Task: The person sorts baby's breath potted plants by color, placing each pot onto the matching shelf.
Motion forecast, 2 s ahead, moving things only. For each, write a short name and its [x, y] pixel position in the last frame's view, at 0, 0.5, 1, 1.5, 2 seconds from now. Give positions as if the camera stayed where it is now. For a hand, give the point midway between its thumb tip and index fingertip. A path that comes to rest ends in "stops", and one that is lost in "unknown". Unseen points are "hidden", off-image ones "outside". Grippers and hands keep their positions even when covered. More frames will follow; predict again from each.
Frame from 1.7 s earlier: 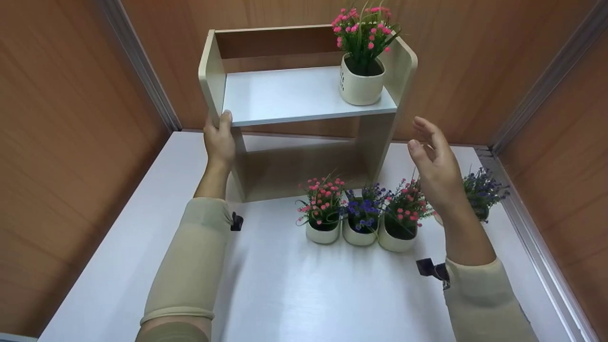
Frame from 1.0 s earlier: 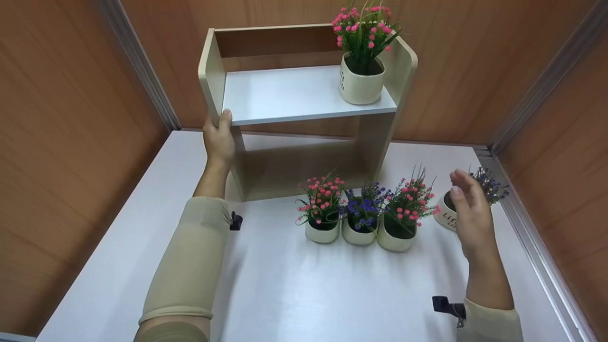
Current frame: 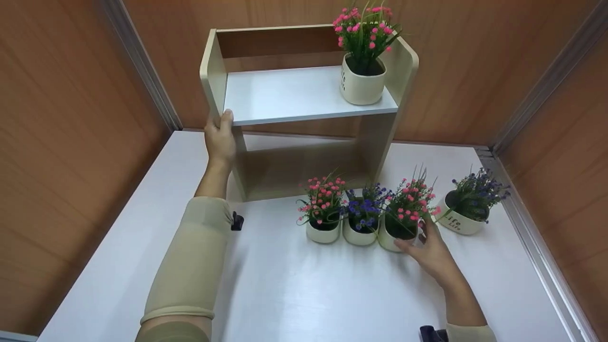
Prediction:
pink baby's breath in cream pot: [402, 219] [402, 219] [402, 219] [411, 212] [421, 200]

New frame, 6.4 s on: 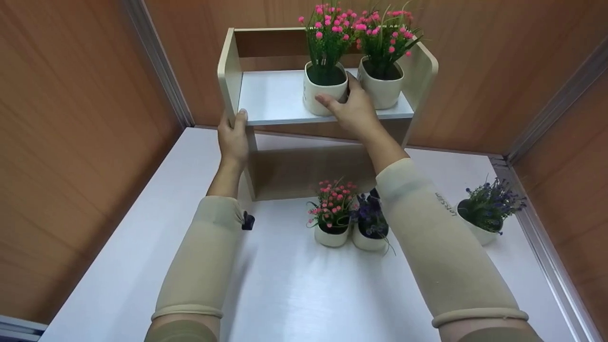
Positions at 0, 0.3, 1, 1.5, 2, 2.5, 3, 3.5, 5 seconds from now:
purple baby's breath in cream pot: [371, 223] [371, 223] [371, 223] [371, 223] [371, 223] [371, 223] [371, 223] [373, 221] [380, 193]

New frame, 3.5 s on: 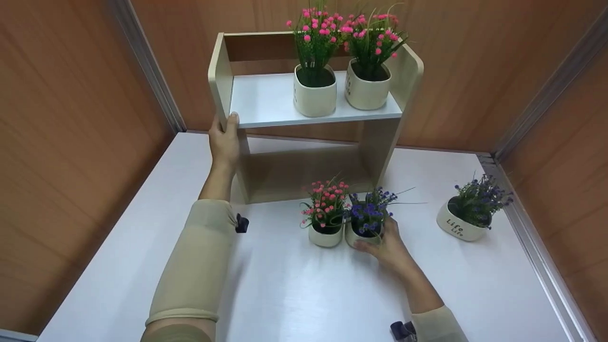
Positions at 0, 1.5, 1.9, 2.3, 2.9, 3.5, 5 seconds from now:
purple baby's breath in cream pot: [366, 219] [372, 193] [364, 175] [352, 172] [352, 167] [349, 158] [349, 159]
right hand: [364, 226] [365, 195] [355, 179] [351, 179] [350, 174] [348, 169] [350, 176]

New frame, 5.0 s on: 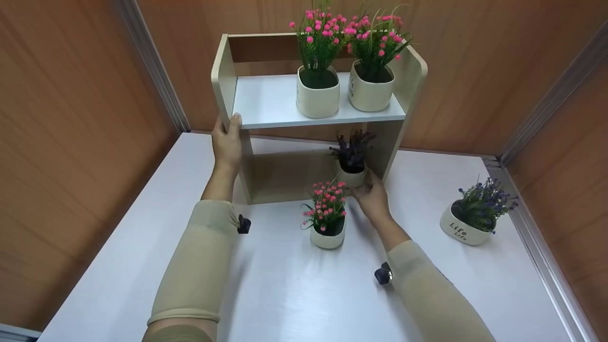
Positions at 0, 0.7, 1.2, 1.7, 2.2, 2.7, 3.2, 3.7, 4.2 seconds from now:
pink baby's breath in cream pot: [327, 218] [327, 218] [327, 218] [327, 217] [327, 218] [325, 215] [320, 202] [310, 187] [292, 166]
right hand: [353, 177] [348, 210] [336, 228] [330, 225] [329, 225] [328, 222] [323, 211] [309, 193] [288, 176]

